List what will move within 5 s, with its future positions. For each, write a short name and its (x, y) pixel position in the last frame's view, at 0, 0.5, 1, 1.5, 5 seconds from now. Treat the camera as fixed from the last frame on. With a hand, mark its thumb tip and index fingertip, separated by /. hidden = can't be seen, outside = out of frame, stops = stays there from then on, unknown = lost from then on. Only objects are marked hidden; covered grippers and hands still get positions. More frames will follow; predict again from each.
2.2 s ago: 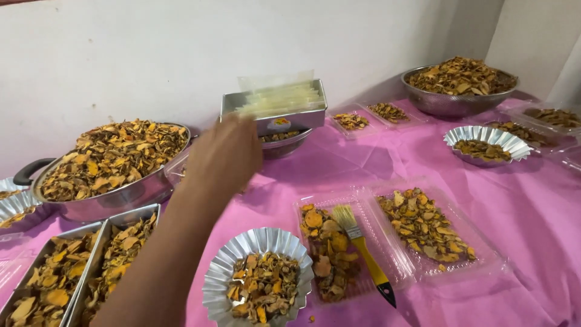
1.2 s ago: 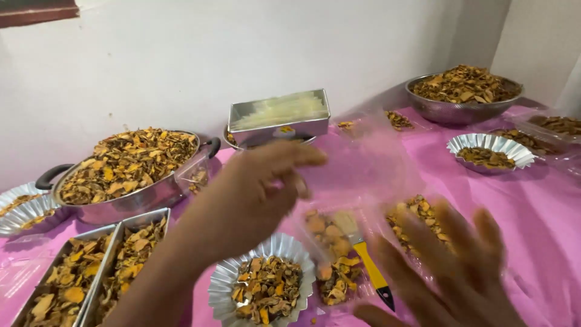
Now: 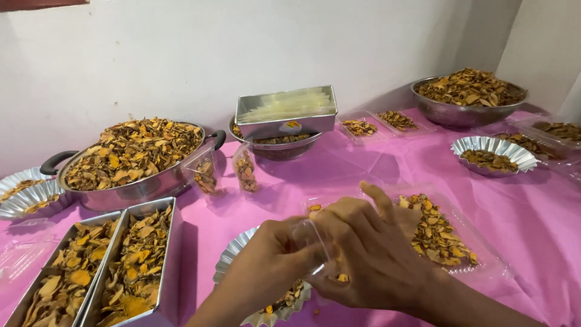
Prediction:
clear plastic zip pouch: (331, 236) (331, 195) (327, 206) (328, 203) (341, 204)
left hand: (331, 248)/(340, 250) (304, 233)/(302, 197) (312, 234)/(305, 200) (306, 234)/(302, 202) unknown
right hand: (310, 277)/(316, 216) (372, 192)/(378, 188) (371, 192)/(376, 196) (373, 190)/(375, 166) (329, 238)/(333, 170)

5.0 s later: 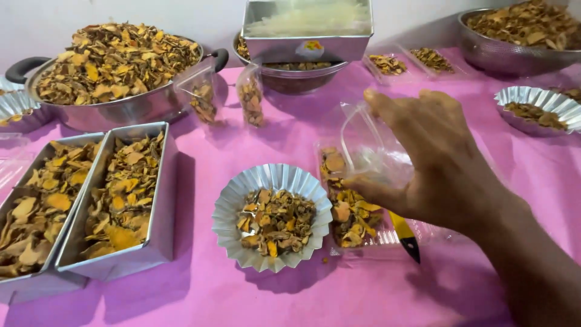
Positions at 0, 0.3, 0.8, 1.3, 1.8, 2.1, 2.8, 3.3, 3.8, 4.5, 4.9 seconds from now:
clear plastic zip pouch: (374, 150) (362, 162) (351, 182) (343, 185) (316, 196) (337, 186) (331, 188) (322, 193) (316, 191) (318, 184) (317, 193)
bunch of dried turmeric slices: (275, 222) (275, 222) (290, 225) (265, 188) (279, 195) (272, 204) (260, 182) (278, 186) (262, 168) (291, 181) (327, 199)
right hand: (348, 189)/(367, 105) (350, 195)/(348, 124) (338, 225)/(330, 159) (330, 228)/(325, 146) (311, 232)/(308, 157) (325, 228)/(324, 149) (325, 227)/(324, 150) (318, 223)/(315, 153) (308, 222)/(309, 149) (305, 214)/(320, 142) (305, 227)/(312, 152)

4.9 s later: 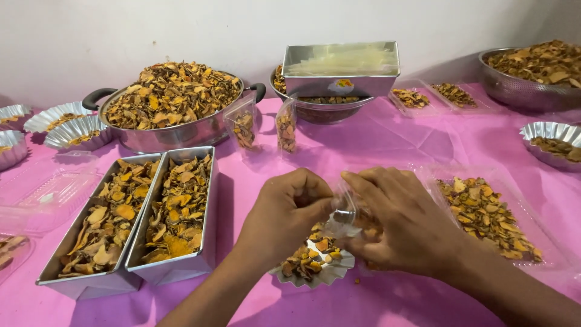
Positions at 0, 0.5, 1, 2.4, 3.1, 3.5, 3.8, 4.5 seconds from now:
clear plastic zip pouch: (350, 213) (404, 173) (389, 182) (360, 207) (346, 218) (362, 202) (382, 183) (378, 191)
bunch of dried turmeric slices: (361, 218) (410, 196) (399, 200) (371, 217) (360, 225) (369, 215) (385, 194) (384, 202)
left hand: (334, 202)/(328, 201) (339, 250)/(330, 234) (296, 266)/(329, 242) (334, 201)/(332, 196) (324, 216)/(339, 222) (307, 211)/(322, 189) (315, 252)/(335, 232) (299, 255)/(337, 232)
right hand: (338, 244)/(345, 176) (382, 207)/(415, 126) (364, 215)/(388, 138) (342, 243)/(356, 166) (337, 245)/(343, 176) (343, 239)/(357, 163) (361, 216)/(386, 140) (359, 222)/(378, 147)

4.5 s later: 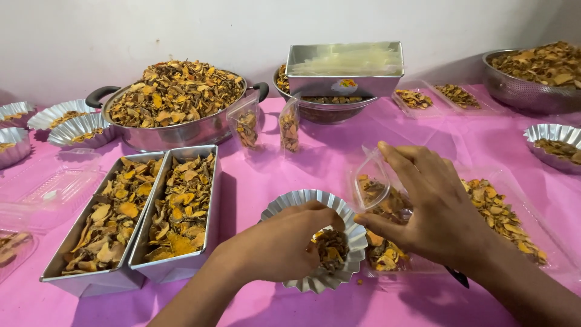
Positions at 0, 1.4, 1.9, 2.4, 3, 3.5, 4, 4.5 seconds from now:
clear plastic zip pouch: (381, 191) (365, 204) (352, 218) (351, 216) (349, 228) (358, 215) (399, 180) (386, 188)
bunch of dried turmeric slices: (387, 202) (372, 215) (361, 225) (362, 223) (362, 231) (367, 224) (399, 189) (387, 195)
left hand: (301, 254)/(339, 231) (319, 202)/(327, 201) (331, 211)/(327, 209) (329, 211)/(324, 207) (330, 205)/(332, 222) (335, 212)/(342, 202) (292, 244)/(295, 253) (299, 230)/(305, 226)
right hand: (361, 222)/(381, 146) (345, 241)/(359, 163) (339, 250)/(344, 177) (339, 250)/(341, 177) (341, 256)/(331, 188) (344, 246)/(355, 164) (381, 206)/(404, 135) (367, 216)/(390, 141)

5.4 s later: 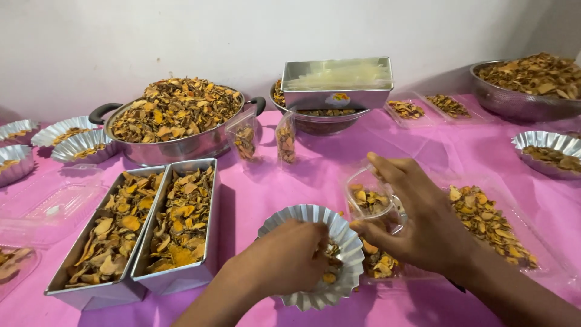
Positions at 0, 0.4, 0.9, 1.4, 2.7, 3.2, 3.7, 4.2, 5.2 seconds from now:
clear plastic zip pouch: (374, 200) (373, 199) (374, 200) (373, 199) (372, 199) (374, 200) (372, 205) (360, 209) (364, 204)
bunch of dried turmeric slices: (374, 205) (373, 204) (374, 205) (373, 205) (372, 204) (374, 204) (372, 209) (364, 215) (364, 206)
left hand: (307, 254)/(308, 261) (338, 279)/(332, 244) (328, 269)/(338, 240) (310, 269)/(339, 258) (305, 275)/(342, 258) (326, 270)/(318, 274) (306, 219)/(308, 226) (341, 208)/(340, 190) (299, 251)/(311, 246)
right hand: (356, 227)/(372, 158) (355, 228)/(371, 157) (356, 227)/(371, 157) (356, 228)/(371, 158) (356, 230)/(371, 158) (355, 229)/(372, 156) (351, 232)/(366, 161) (334, 239)/(355, 168) (344, 229)/(365, 160)

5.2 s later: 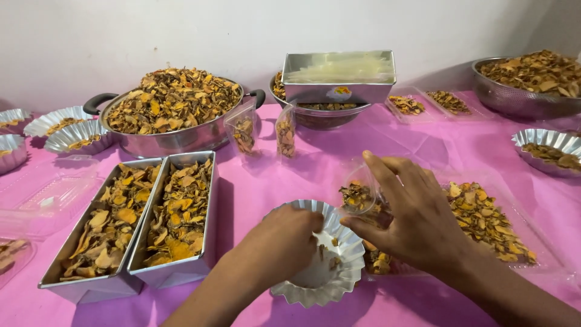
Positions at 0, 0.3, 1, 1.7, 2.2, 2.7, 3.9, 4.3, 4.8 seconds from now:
clear plastic zip pouch: (365, 200) (366, 199) (365, 199) (357, 210) (423, 188) (389, 188) (384, 192) (390, 211) (306, 131)
bunch of dried turmeric slices: (365, 202) (366, 201) (365, 202) (359, 215) (421, 191) (389, 192) (386, 198) (389, 217) (301, 141)
left hand: (298, 246)/(310, 241) (322, 258)/(311, 266) (327, 255)/(324, 262) (339, 190)/(337, 187) (311, 238)/(305, 242) (327, 251)/(319, 257) (359, 196)/(362, 207) (377, 199)/(332, 210) (288, 137)/(257, 151)
right hand: (344, 224)/(366, 155) (345, 226)/(367, 155) (345, 228)/(366, 155) (339, 237)/(353, 166) (436, 164)/(410, 147) (368, 207)/(391, 138) (355, 219)/(394, 147) (377, 241)/(365, 157) (464, 146)/(436, 113)

